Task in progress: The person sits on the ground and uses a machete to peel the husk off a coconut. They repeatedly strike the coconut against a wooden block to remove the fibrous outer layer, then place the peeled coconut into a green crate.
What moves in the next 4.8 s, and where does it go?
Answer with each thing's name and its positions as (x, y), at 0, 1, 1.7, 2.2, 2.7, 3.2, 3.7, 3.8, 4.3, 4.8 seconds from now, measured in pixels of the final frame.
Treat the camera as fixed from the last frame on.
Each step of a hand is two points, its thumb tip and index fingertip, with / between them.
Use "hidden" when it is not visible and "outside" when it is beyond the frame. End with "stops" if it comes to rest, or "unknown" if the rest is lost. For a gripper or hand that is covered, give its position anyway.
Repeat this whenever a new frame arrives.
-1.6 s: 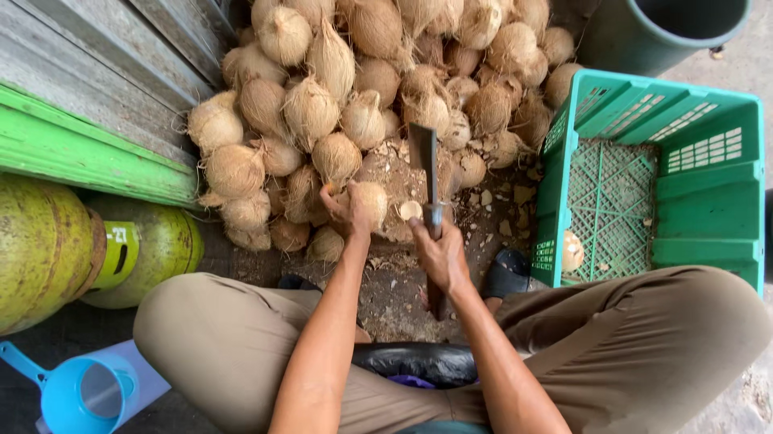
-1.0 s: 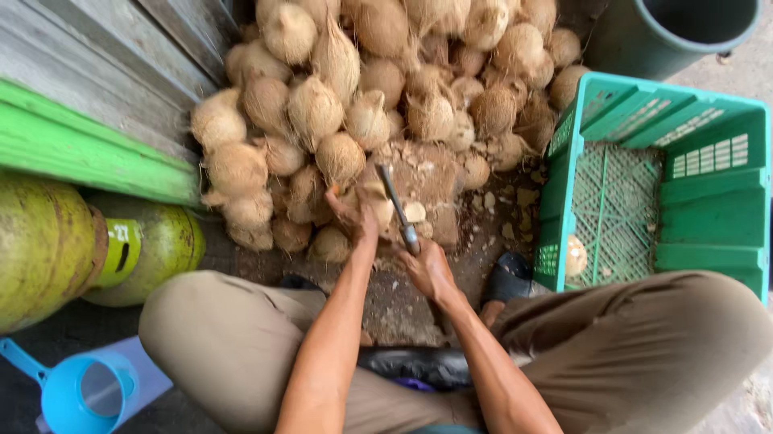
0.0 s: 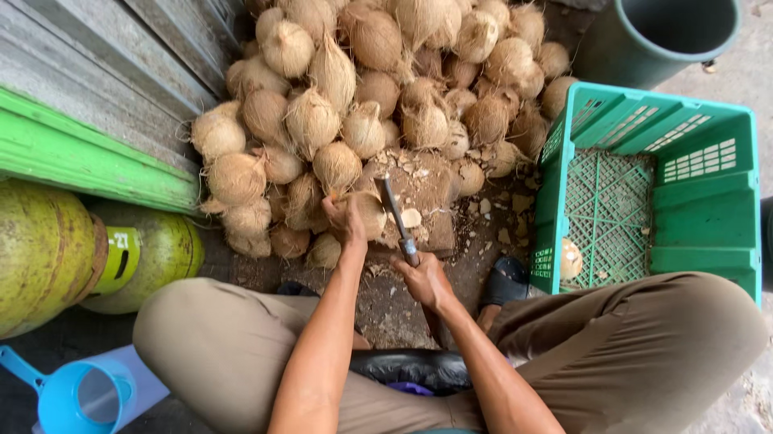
wooden-handled machete: (407, 244) (398, 235) (404, 237) (419, 222) (419, 249) (405, 236) (413, 233) (437, 214) (413, 239) (407, 249)
left hand: (354, 185)/(334, 188) (356, 186)/(337, 191) (358, 186)/(341, 186) (355, 183)/(336, 188) (354, 202)/(338, 212) (352, 191)/(341, 200) (354, 193)/(341, 199) (355, 195)/(341, 203) (359, 188)/(342, 191) (361, 188)/(334, 193)
right hand: (393, 251)/(403, 266) (390, 251)/(396, 263) (395, 244)/(406, 263) (399, 244)/(412, 265) (404, 254)/(412, 258) (398, 253)/(403, 267) (401, 248)/(405, 259) (408, 243)/(410, 256) (405, 241)/(413, 261) (396, 254)/(406, 269)

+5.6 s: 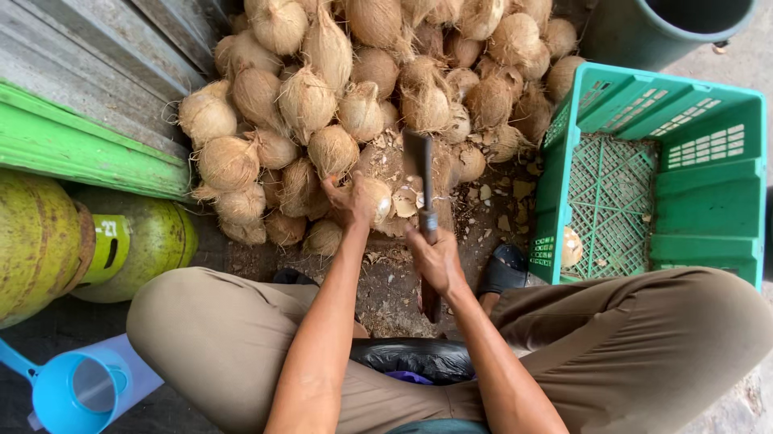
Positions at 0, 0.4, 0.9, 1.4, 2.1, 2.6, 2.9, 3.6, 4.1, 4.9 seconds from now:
wooden-handled machete: (428, 217) (430, 212) (442, 201) (412, 232) (434, 207) (432, 212) (419, 211) (411, 232) (407, 230) (419, 234)
left hand: (357, 173)/(330, 173) (355, 173)/(332, 170) (358, 177)/(335, 175) (359, 174)/(339, 173) (357, 167)/(341, 170) (358, 171)/(346, 172) (362, 165)/(332, 167) (364, 169)/(347, 170) (364, 176)/(352, 182) (379, 186)/(355, 182)
right hand: (409, 230)/(419, 251) (410, 231)/(419, 251) (409, 228)/(415, 246) (404, 239)/(411, 251) (410, 227)/(419, 247) (407, 226)/(414, 250) (402, 233)/(404, 247) (399, 236)/(404, 252) (394, 241)/(406, 254) (403, 243)/(413, 252)

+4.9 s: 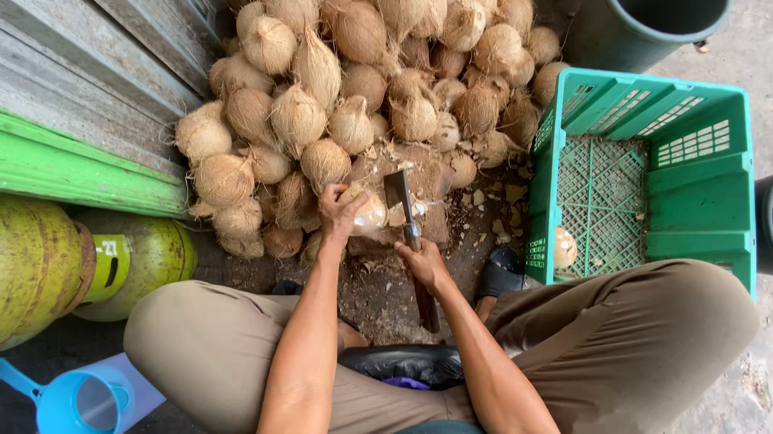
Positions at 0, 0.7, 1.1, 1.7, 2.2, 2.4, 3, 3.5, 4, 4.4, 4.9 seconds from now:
left hand: (369, 189)/(347, 186) (350, 171)/(344, 180) (350, 171)/(345, 180) (350, 179)/(344, 185) (346, 176)/(327, 173) (343, 180)/(335, 176) (353, 185)/(340, 181) (353, 192)/(337, 183) (358, 189)/(331, 189) (369, 192)/(343, 192) (360, 170)/(349, 184)
right hand: (397, 243)/(407, 251) (394, 232)/(405, 252) (393, 233)/(403, 253) (391, 241)/(396, 254) (396, 234)/(402, 249) (399, 227)/(406, 240) (395, 238)/(400, 254) (392, 242)/(402, 257) (397, 252)/(403, 260) (396, 239)/(408, 256) (394, 240)/(408, 258)

